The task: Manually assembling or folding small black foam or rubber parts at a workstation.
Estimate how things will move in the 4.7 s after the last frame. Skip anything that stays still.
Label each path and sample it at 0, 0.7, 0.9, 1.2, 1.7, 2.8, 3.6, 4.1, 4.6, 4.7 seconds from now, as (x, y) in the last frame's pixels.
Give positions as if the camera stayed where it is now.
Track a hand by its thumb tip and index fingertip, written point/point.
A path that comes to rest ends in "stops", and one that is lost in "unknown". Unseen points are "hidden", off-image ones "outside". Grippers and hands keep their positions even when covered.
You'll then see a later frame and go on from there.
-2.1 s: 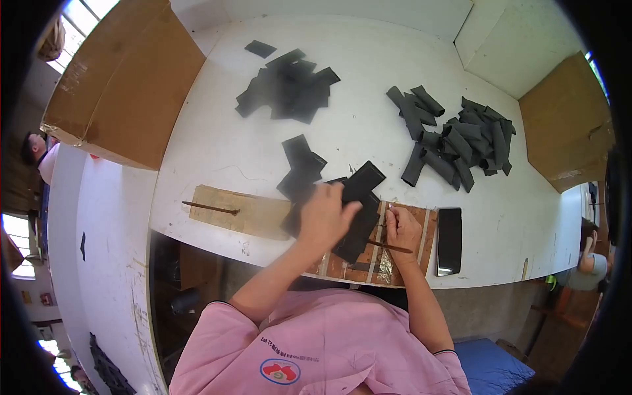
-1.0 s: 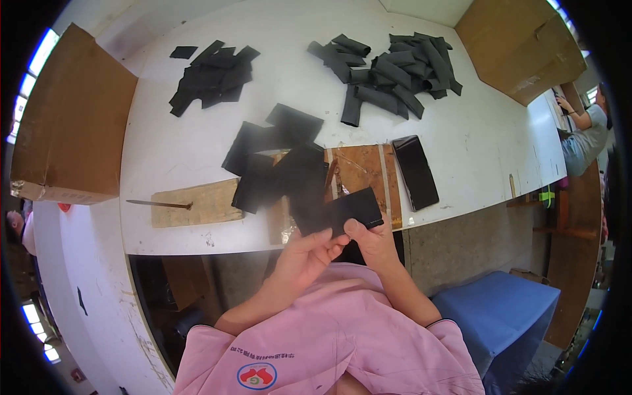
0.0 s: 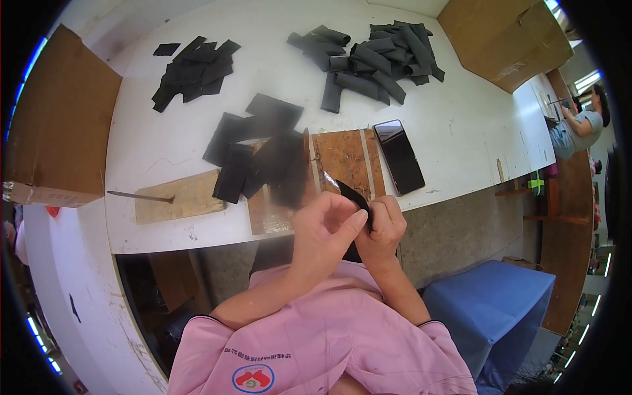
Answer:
black fabric sleeve: (357, 202) (361, 216) (359, 216) (357, 214) (356, 218) (354, 220) (352, 219) (349, 211) stops
left hand: (361, 217)/(353, 213) (358, 216)/(355, 215) (355, 216)/(354, 216) (353, 219)/(353, 218) (356, 224)/(353, 221) (354, 224)/(352, 221) (351, 219)/(349, 219) (345, 217)/(345, 217) stops
right hand: (356, 207)/(366, 212) (359, 217)/(366, 214) stops

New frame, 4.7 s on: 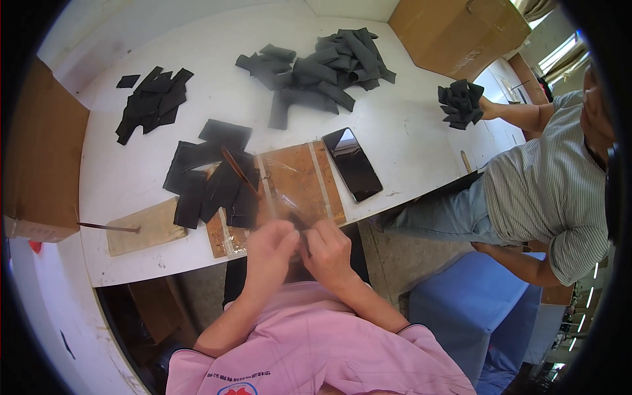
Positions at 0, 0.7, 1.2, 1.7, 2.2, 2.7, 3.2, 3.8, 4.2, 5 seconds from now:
black fabric sleeve: (299, 226) (300, 238) (298, 241) (308, 241) (310, 238) (312, 234) (312, 237) (319, 235) (323, 239) (317, 244)
left hand: (297, 232)/(296, 234) (294, 233)/(295, 235) (290, 234)/(291, 231) (298, 229)/(299, 229) (300, 230)/(301, 229) (300, 231)/(302, 227) (302, 232)/(305, 230) (304, 232)/(307, 232) (308, 236)/(309, 239) (307, 236)/(307, 238)
right hand: (304, 241)/(309, 240) (300, 246)/(304, 237) (299, 244)/(304, 236) (305, 246)/(305, 241) (306, 244)/(303, 236) (308, 239)/(307, 236) (308, 240)/(311, 240) (316, 234)/(318, 234) (324, 238)/(319, 236) (332, 243)/(331, 240)

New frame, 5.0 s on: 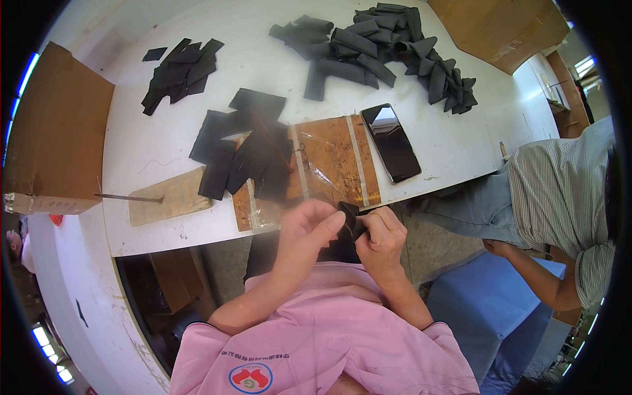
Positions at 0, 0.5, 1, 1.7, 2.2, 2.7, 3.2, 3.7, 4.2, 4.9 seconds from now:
black fabric sleeve: (349, 225) (341, 226) (342, 223) (343, 221) (332, 193) (333, 193) (335, 259) (337, 215) (330, 235) (290, 199)
left hand: (338, 216)/(338, 218) (327, 222)/(326, 221) (333, 225)/(331, 216) (332, 228)/(329, 224) (329, 222)/(326, 216) (320, 212)/(315, 194) (330, 268)/(341, 226) (324, 222)/(319, 212) (320, 239)/(329, 193) (247, 192)/(268, 139)
right hand: (363, 225)/(363, 222) (333, 247)/(350, 218) (344, 225)/(347, 216) (357, 230)/(360, 218) (349, 222)/(350, 216) (346, 221)/(342, 225) (340, 236)/(339, 240) (344, 216)/(341, 213) (340, 216)/(343, 217) (292, 141)/(297, 154)

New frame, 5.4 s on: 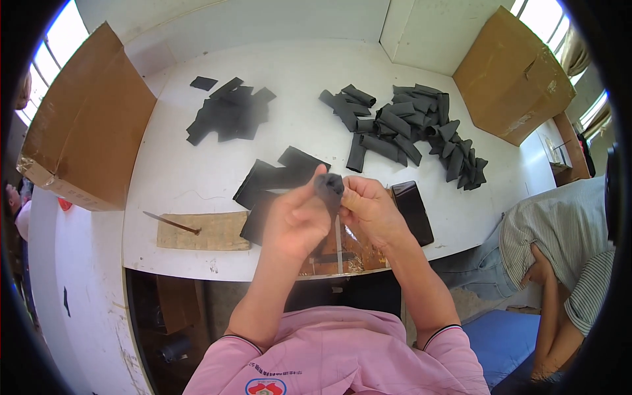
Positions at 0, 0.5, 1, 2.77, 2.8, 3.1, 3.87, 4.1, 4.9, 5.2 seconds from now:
black fabric sleeve: (329, 190) (359, 212) (349, 218) (335, 214) (338, 206) (399, 103) stops
black fabric sleeve: (254, 183) (254, 183) (254, 183) (254, 183) (254, 183) (257, 174) (336, 245) (352, 245) (357, 253) (347, 258)
left hand: (311, 184)/(324, 164) (333, 208)/(342, 189) (339, 211)/(340, 205) (301, 190)/(305, 187) (293, 184)/(298, 181) (249, 173)/(239, 168) (310, 236)/(314, 231) (330, 238)/(332, 233) (349, 255)/(349, 254) (346, 252)/(344, 250)
right hand: (338, 183)/(340, 202) (343, 188)/(343, 203) (354, 204)/(352, 206) (338, 225)/(349, 223) (342, 224)/(352, 221) (395, 158)/(382, 167) (336, 246)/(337, 242) (351, 251)/(348, 249) (370, 262)/(370, 253) (351, 270)/(360, 256)

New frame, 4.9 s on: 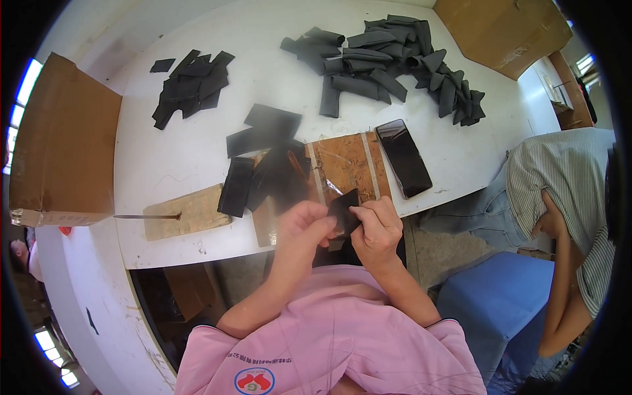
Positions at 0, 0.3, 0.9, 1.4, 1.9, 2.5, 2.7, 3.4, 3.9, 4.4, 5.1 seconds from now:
black fabric sleeve: (344, 211) (334, 218) (323, 194) (318, 202) (334, 210) (278, 258) (280, 160) (305, 172) (287, 169) (318, 167) (294, 171)
left hand: (331, 217)/(331, 215) (328, 212)/(327, 210) (318, 221)/(309, 209) (312, 221)/(307, 200) (328, 229)/(328, 217) (273, 226)/(294, 178) (247, 150)/(290, 113) (285, 173)/(296, 157) (269, 166)/(275, 161) (328, 178)/(324, 170) (262, 158)/(271, 155)
right hand: (360, 220)/(356, 211) (338, 232)/(346, 216) (333, 221)/(336, 213) (329, 213)/(328, 222) (338, 213)/(340, 216) (305, 205)/(313, 214) (304, 137)/(308, 157) (307, 161)/(311, 173) (302, 183)/(314, 171) (308, 187)/(315, 175) (306, 187)/(325, 183)

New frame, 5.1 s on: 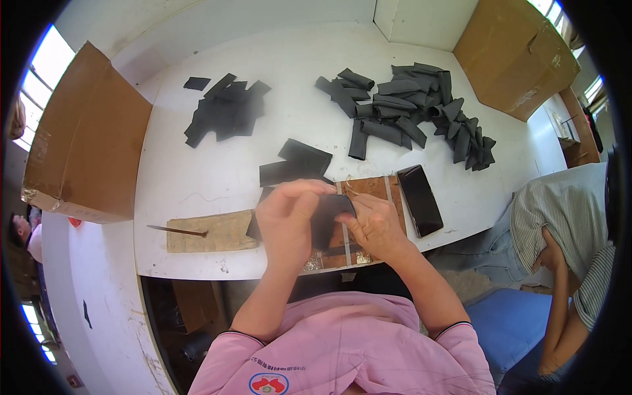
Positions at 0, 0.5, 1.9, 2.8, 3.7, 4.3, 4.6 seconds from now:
black fabric sleeve: hidden hidden (310, 197) (322, 245) (323, 244) (333, 234) (330, 284)
left hand: (309, 194)/(316, 192) (302, 193)/(307, 185) (293, 228)/(297, 222) (310, 244)/(312, 240) (317, 262)/(312, 239) (322, 238)/(320, 229) (324, 273)/(332, 247)
right hand: (335, 221)/(352, 219) (331, 221)/(349, 218) (343, 239)/(341, 246) (329, 248)/(332, 238) (331, 239)/(331, 249) (337, 244)/(346, 244) (340, 257)/(348, 258)

